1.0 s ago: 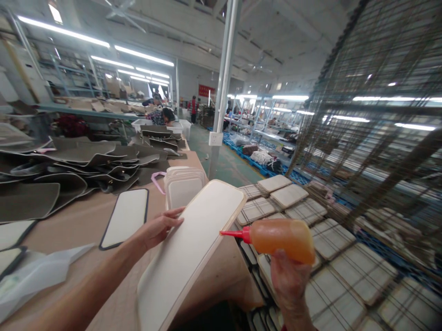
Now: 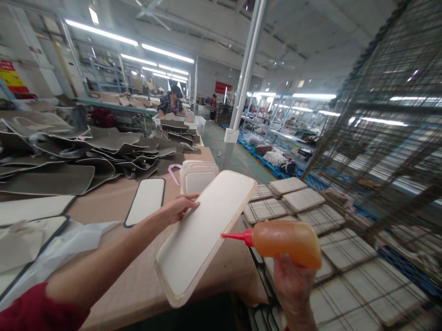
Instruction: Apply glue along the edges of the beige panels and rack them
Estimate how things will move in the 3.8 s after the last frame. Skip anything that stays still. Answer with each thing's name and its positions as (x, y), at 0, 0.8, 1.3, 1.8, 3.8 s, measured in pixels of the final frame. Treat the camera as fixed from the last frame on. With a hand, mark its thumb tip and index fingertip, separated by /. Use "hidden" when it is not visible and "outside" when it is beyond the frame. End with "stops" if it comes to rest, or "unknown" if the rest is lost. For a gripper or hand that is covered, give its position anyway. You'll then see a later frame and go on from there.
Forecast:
glue squeeze bottle with red nozzle: (283, 242) (271, 253) (261, 256) hidden hidden
beige rounded panel: (206, 234) (205, 224) (202, 219) (192, 211) (248, 229)
left hand: (202, 205)/(205, 195) (196, 202)/(200, 192) (193, 200)/(197, 190) (184, 193)/(182, 184) (249, 211)/(250, 204)
right hand: (279, 248)/(300, 227) (266, 260)/(286, 233) (258, 267)/(277, 234) unknown

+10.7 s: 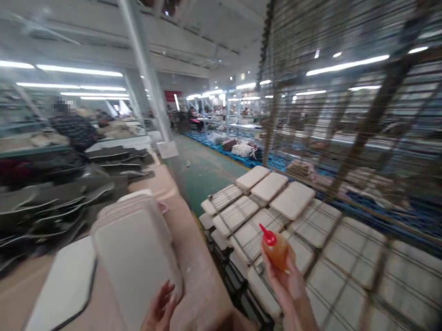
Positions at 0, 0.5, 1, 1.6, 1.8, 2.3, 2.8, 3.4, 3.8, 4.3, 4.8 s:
glue squeeze bottle with red nozzle: (278, 250) (223, 236) (214, 237) (227, 248) (237, 244) (232, 264) (223, 272) (220, 283) (222, 282) (226, 280) (228, 273)
beige rounded panel: (135, 267) (135, 267) (131, 271) (136, 282) (137, 311) outside outside outside outside outside outside
left hand: (175, 292)/(169, 282) (111, 239)/(91, 231) (106, 238)/(103, 228) (113, 253)/(113, 238) (139, 271)/(151, 246) outside outside outside outside outside outside/(142, 319)
right hand: (286, 247)/(272, 243) (228, 232)/(220, 228) (220, 233)/(213, 229) (233, 243)/(228, 234) (241, 251)/(246, 224) (231, 312)/(241, 230) (220, 309)/(223, 231) outside/(230, 219) outside/(227, 223) (217, 320)/(238, 224) (221, 305)/(247, 222)

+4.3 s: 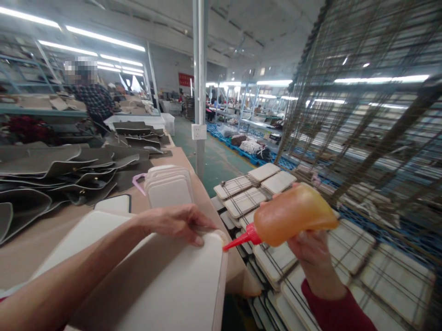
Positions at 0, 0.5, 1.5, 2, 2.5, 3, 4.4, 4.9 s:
glue squeeze bottle with red nozzle: (291, 214) (288, 214) (287, 221) (288, 224) (292, 224) (278, 225) (284, 204) (285, 203)
beige rounded panel: (162, 285) (166, 280) (159, 269) (157, 267) (162, 263) (177, 249) (161, 261) (165, 253)
left hand: (207, 249)/(223, 243) (206, 242)/(222, 236) (201, 222)/(216, 214) (200, 218)/(214, 211) (193, 207)/(204, 196) (194, 200)/(198, 188) (198, 210)/(213, 200) (190, 199)/(200, 187)
right hand: (295, 227)/(296, 186) (291, 225)/(299, 187) (290, 236)/(292, 191) (293, 240)/(290, 194) (289, 234)/(306, 203) (272, 236)/(293, 211) (288, 215)/(288, 176) (284, 211)/(298, 187)

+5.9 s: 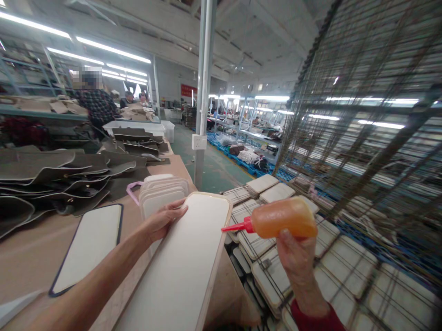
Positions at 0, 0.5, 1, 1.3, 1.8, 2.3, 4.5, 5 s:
glue squeeze bottle with red nozzle: (282, 219) (275, 219) (273, 223) (272, 225) (273, 228) (283, 234) (291, 252) (292, 252)
beige rounded panel: (181, 267) (180, 269) (179, 271) (179, 273) (181, 269) (188, 259) (190, 229) (203, 220)
left hand: (193, 210)/(194, 199) (190, 209)/(193, 199) (189, 207)/(194, 199) (188, 206)/(193, 199) (192, 199)/(195, 195) (197, 192)/(201, 190) (186, 181)/(189, 179) unknown
right hand: (278, 226)/(296, 205) (275, 227)/(287, 202) (273, 232)/(285, 205) (271, 235)/(285, 207) (273, 238)/(283, 207) (284, 247)/(292, 209) (295, 270)/(297, 222) (287, 262)/(306, 238)

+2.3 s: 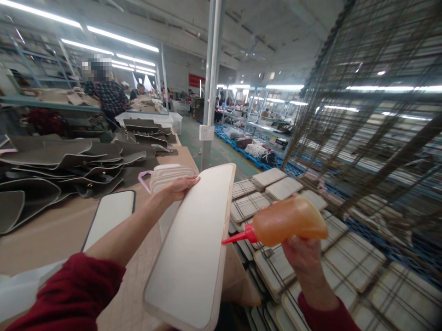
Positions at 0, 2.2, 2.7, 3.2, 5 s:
glue squeeze bottle with red nozzle: (287, 222) (293, 239) (295, 240) (322, 231) (330, 244)
beige rounded panel: (195, 241) (196, 215) (209, 208) (220, 202) hidden
left hand: (203, 181)/(207, 179) (193, 169)/(196, 168) unknown
right hand: (287, 233)/(297, 198) (297, 254)/(303, 212) (290, 248)/(310, 228) (339, 230)/(326, 220) (349, 249)/(332, 230)

